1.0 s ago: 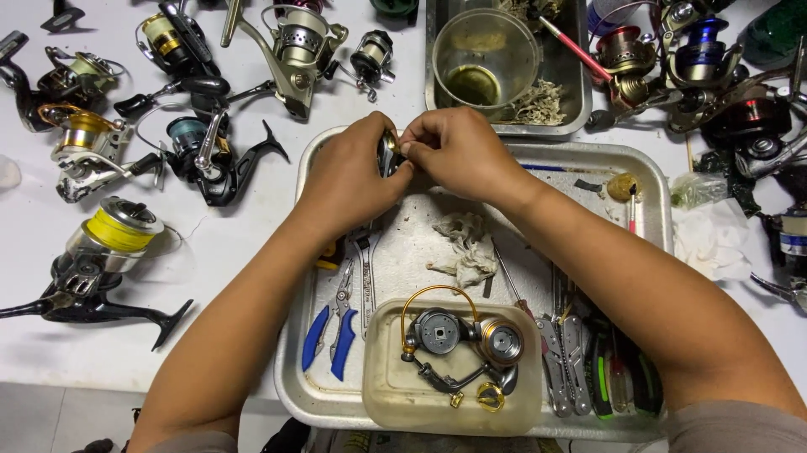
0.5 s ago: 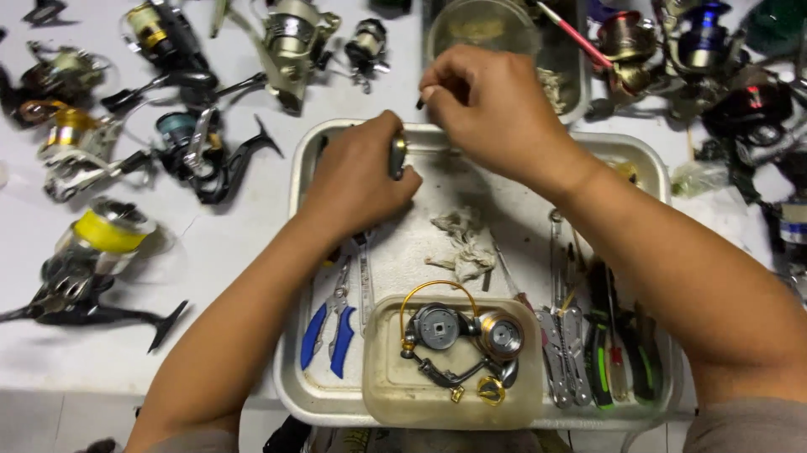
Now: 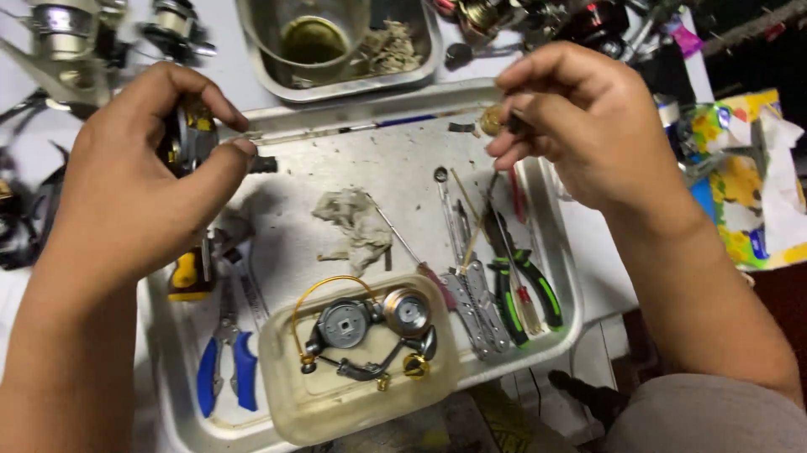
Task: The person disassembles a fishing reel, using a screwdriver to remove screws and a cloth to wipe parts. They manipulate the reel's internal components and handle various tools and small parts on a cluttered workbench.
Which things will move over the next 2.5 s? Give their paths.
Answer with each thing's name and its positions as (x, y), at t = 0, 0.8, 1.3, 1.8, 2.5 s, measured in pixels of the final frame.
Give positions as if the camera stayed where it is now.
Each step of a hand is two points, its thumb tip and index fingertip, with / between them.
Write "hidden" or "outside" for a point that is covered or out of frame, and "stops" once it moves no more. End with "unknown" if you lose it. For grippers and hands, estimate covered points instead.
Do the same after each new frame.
black fishing reel body: (187, 136) (328, 191) (432, 218) (435, 219) (340, 182)
small black reel part: (514, 122) hidden hidden hidden (441, 186)
left hand: (239, 147)/(228, 121) (434, 237)/(445, 223) (436, 236)/(450, 211) (440, 236)/(454, 206) (363, 188)/(369, 159)
right hand: (514, 101)/(502, 86) (453, 193)/(478, 201) (457, 193)/(484, 205) (457, 198)/(479, 212) (431, 165)/(445, 169)

